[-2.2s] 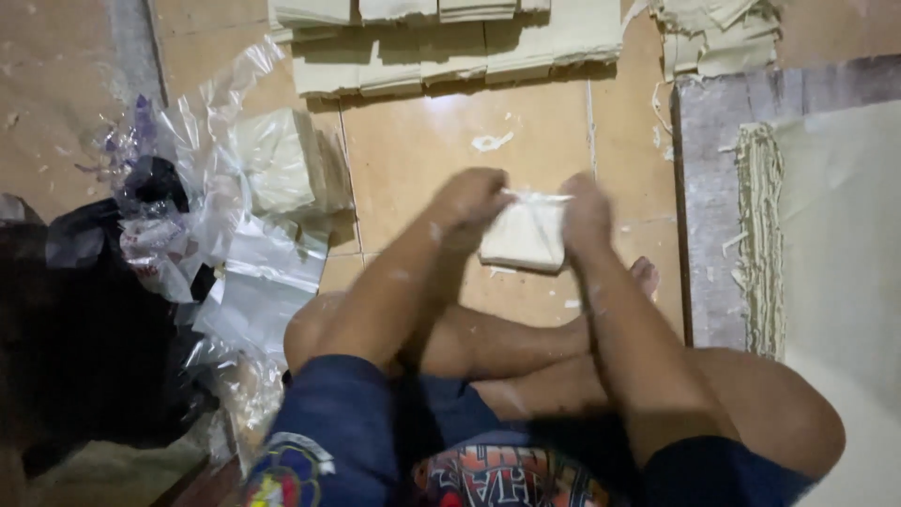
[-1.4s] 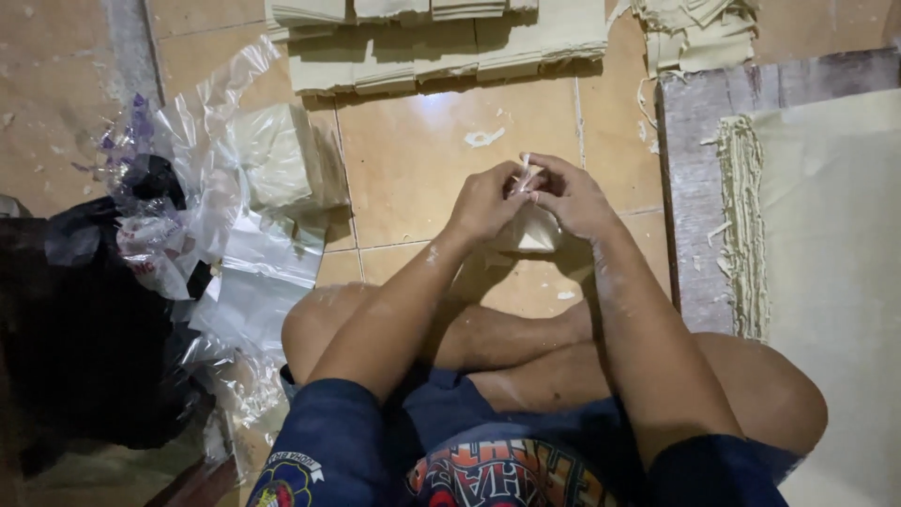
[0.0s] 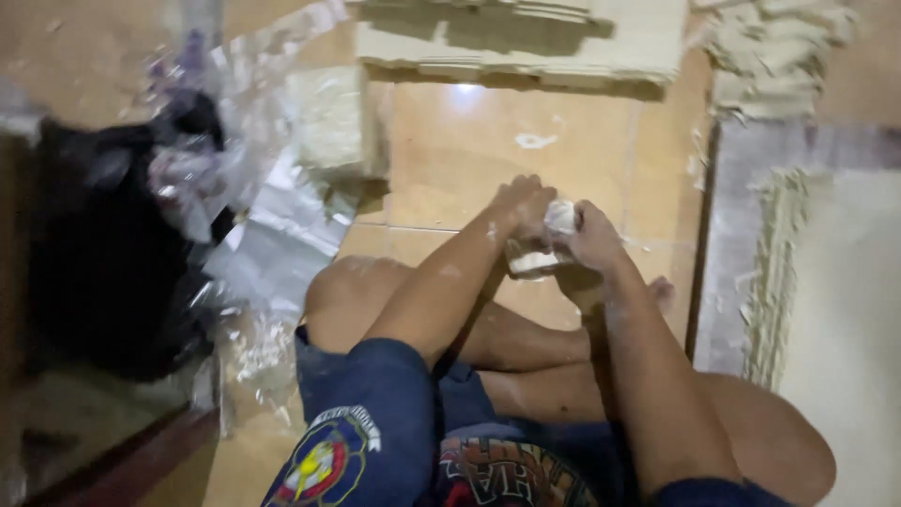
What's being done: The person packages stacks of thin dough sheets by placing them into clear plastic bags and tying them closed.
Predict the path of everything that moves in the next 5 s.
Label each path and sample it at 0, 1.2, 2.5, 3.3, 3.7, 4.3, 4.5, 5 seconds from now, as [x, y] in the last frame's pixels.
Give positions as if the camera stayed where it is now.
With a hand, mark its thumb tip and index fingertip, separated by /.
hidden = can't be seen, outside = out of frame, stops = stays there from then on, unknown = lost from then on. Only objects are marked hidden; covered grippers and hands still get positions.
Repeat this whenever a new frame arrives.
bagged stack of dough sheets: [543, 242] [273, 68] [308, 102] stops
clear plastic bag: hidden hidden [251, 354] [474, 328] [573, 252] [605, 323] [571, 312] [557, 357]
left hand: [547, 258]/[551, 212] [273, 53]/[247, 54] [262, 350]/[242, 348] [422, 404]/[412, 312] [502, 283]/[495, 247] [513, 321]/[543, 277] [479, 330]/[521, 261] [510, 373]/[542, 293]
right hand: [554, 243]/[571, 229] [301, 56]/[309, 49] [484, 224]/[494, 210] [502, 300]/[500, 257] [682, 279]/[678, 261] [630, 326]/[628, 299] [608, 315]/[620, 277] [672, 357]/[619, 334]

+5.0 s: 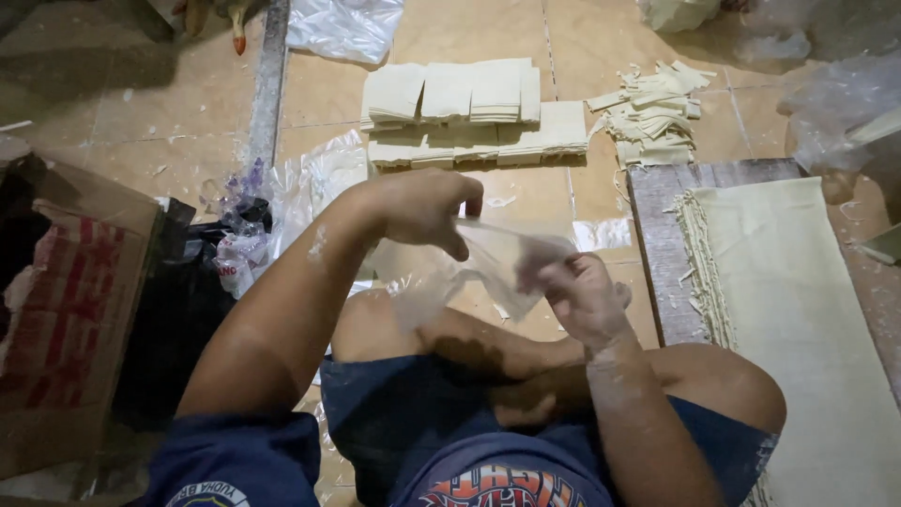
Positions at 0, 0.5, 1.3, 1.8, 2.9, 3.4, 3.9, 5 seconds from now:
clear plastic bag: [486, 265] [563, 270] [521, 293] [524, 277] [512, 257] [515, 249] [546, 279] [484, 242]
stack of square dough sheets: [393, 93] [393, 93] [393, 93] [393, 93] [399, 74] [368, 55] [481, 198] [487, 226]
left hand: [453, 257]/[469, 220] [541, 279]/[531, 234] [490, 236]/[485, 228] [518, 233]/[527, 231] [405, 80]/[374, 78] [372, 78]/[365, 67] [474, 228]/[449, 193] [473, 215]/[468, 211]
right hand: [558, 263]/[524, 254] [553, 258]/[555, 269] [564, 274]/[557, 268] [534, 261]/[549, 218] [554, 252]/[553, 239] [552, 239]/[551, 236] [551, 233]/[558, 243] [517, 315]/[521, 308]

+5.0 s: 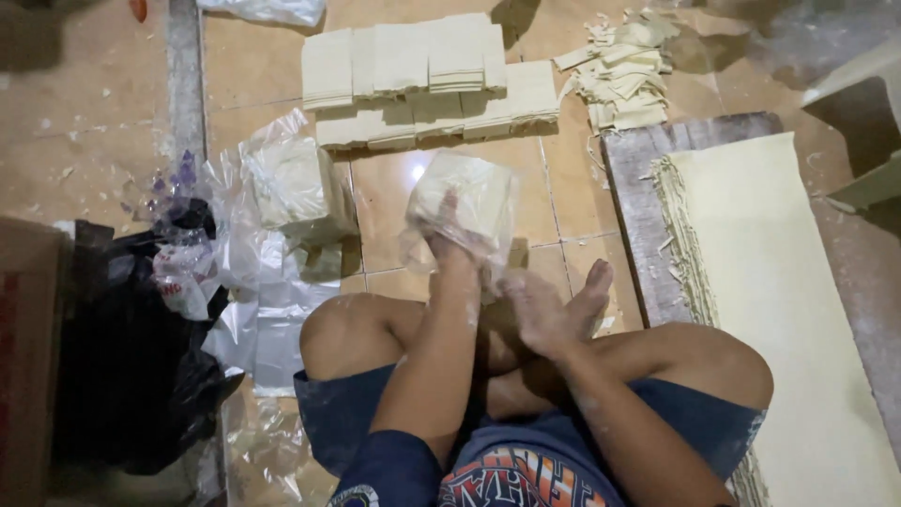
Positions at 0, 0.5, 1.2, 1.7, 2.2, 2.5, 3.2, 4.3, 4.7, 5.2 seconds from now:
clear plastic bag: [462, 214] [495, 202] [481, 236] [498, 233] [494, 253] [492, 237] [501, 228] [495, 233] [501, 239] [506, 240]
stack of square dough sheets: [465, 201] [499, 195] [481, 238] [499, 239] [494, 256] [492, 240] [501, 228] [495, 236] [501, 242] [506, 242]
left hand: [445, 183]/[439, 179] [478, 202]/[465, 190] [443, 207]/[442, 208] [499, 211]/[502, 195] [500, 217]/[494, 222] [503, 194]/[501, 208] [500, 243]/[500, 182] [477, 197]/[480, 198] [506, 209]/[504, 201] [497, 205]/[497, 199]
right hand: [504, 290]/[508, 281] [490, 255]/[488, 273] [522, 208]/[520, 225] [504, 217]/[499, 180] [508, 218]/[508, 201] [506, 211]/[504, 195] [525, 194]/[518, 196] [506, 209]/[511, 207] [511, 213]/[486, 186] [504, 207]/[495, 181]

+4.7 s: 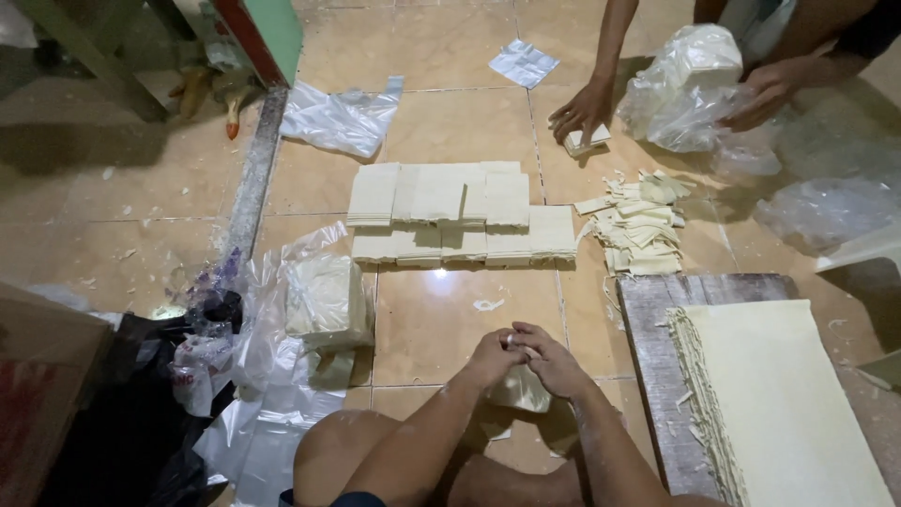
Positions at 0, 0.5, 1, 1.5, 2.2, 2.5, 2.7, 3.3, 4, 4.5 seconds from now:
clear plastic bag: [520, 386] [525, 389] [512, 381] [523, 394] [379, 295] [325, 281] [319, 278] [326, 296] stops
stack of square dough sheets: [520, 390] [525, 391] [512, 385] [523, 397] [383, 297] [329, 283] [323, 280] [325, 301] stops
clear plastic bag: hidden hidden hidden hidden hidden hidden hidden hidden [257, 491] [242, 504]
left hand: [528, 358]/[525, 348] [520, 354]/[520, 347] [514, 340]/[514, 348] [503, 388]/[507, 377] [367, 312]/[359, 293] [299, 280]/[284, 278] [291, 270]/[289, 273] [267, 391]/[235, 376] [278, 497]/[257, 496] [215, 501]/[220, 505]
right hand: [533, 363]/[510, 333] [525, 355]/[518, 328] [523, 354]/[523, 351] [511, 407]/[529, 382] [373, 274]/[387, 273] [325, 255]/[349, 251] [312, 248]/[330, 257] [340, 255]/[364, 271] [471, 370]/[473, 367] [487, 393]/[492, 384]

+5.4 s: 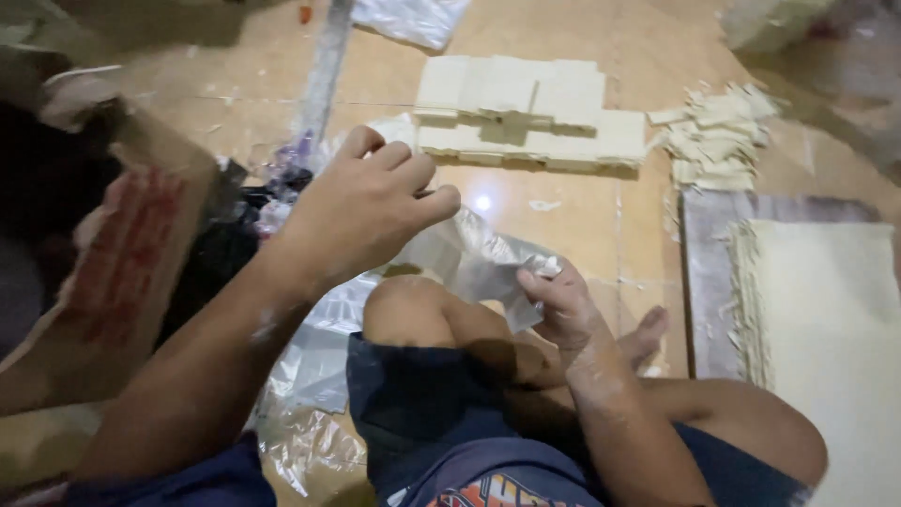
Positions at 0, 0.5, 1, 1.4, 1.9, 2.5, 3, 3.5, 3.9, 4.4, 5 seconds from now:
clear plastic bag: [486, 261] [635, 252] [601, 267] [612, 277] [605, 271] [578, 248] [357, 150] [393, 172] [570, 232] [555, 281] [546, 271]
stack of square dough sheets: [504, 86] [504, 86] [504, 86] [504, 86] [504, 86] [504, 86] [504, 86] [504, 86] [504, 86] [504, 86] [500, 106]
left hand: [428, 211]/[431, 199] [594, 283]/[588, 249] [567, 237]/[572, 237] [589, 269]/[593, 264] [583, 260]/[582, 259] [505, 209]/[514, 196] [290, 151]/[287, 141] [332, 185]/[336, 170] [283, 261]/[285, 254] [485, 93]/[462, 76] [503, 88]/[486, 83]
right hand: [533, 277]/[519, 263] [602, 248]/[598, 257] [620, 264]/[622, 290] [605, 269]/[605, 278] [614, 262]/[623, 287] [609, 286]/[631, 296] [479, 263]/[484, 258] [401, 191]/[428, 124] [611, 250]/[610, 235] [589, 256]/[589, 276] [580, 272]/[584, 267]

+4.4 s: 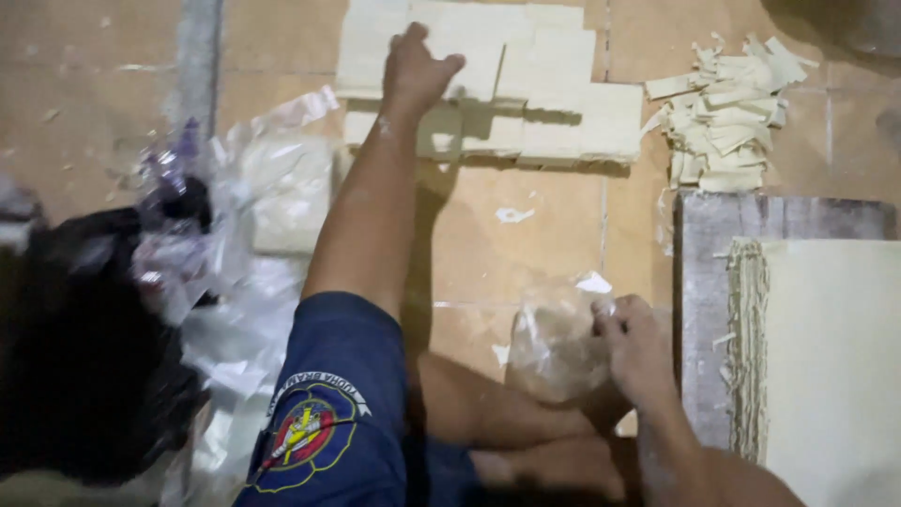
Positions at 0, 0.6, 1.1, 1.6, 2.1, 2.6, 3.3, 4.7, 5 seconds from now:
clear plastic bag: [560, 342] [550, 333] [583, 325] [624, 376] [547, 292] [526, 298] [528, 340] [529, 346] [528, 335]
stack of square dough sheets: [467, 59] [481, 60] [477, 179] [618, 425] [539, 296] [537, 273] [528, 343] [528, 350] [528, 340]
left hand: [458, 64]/[425, 35] [484, 56]/[458, 43] [443, 197]/[441, 151] [585, 448]/[619, 402] [527, 285]/[512, 269] [527, 256]/[467, 231] [497, 291]/[497, 286] [554, 315]/[551, 321] [547, 303]/[547, 310]
right hand: [602, 309]/[601, 330] [590, 328]/[595, 322] [636, 273]/[624, 308] [656, 322]/[635, 334] [573, 382]/[579, 376] [541, 388]/[531, 400] [583, 343]/[569, 355] [553, 317]/[555, 296] [554, 313]/[554, 300]

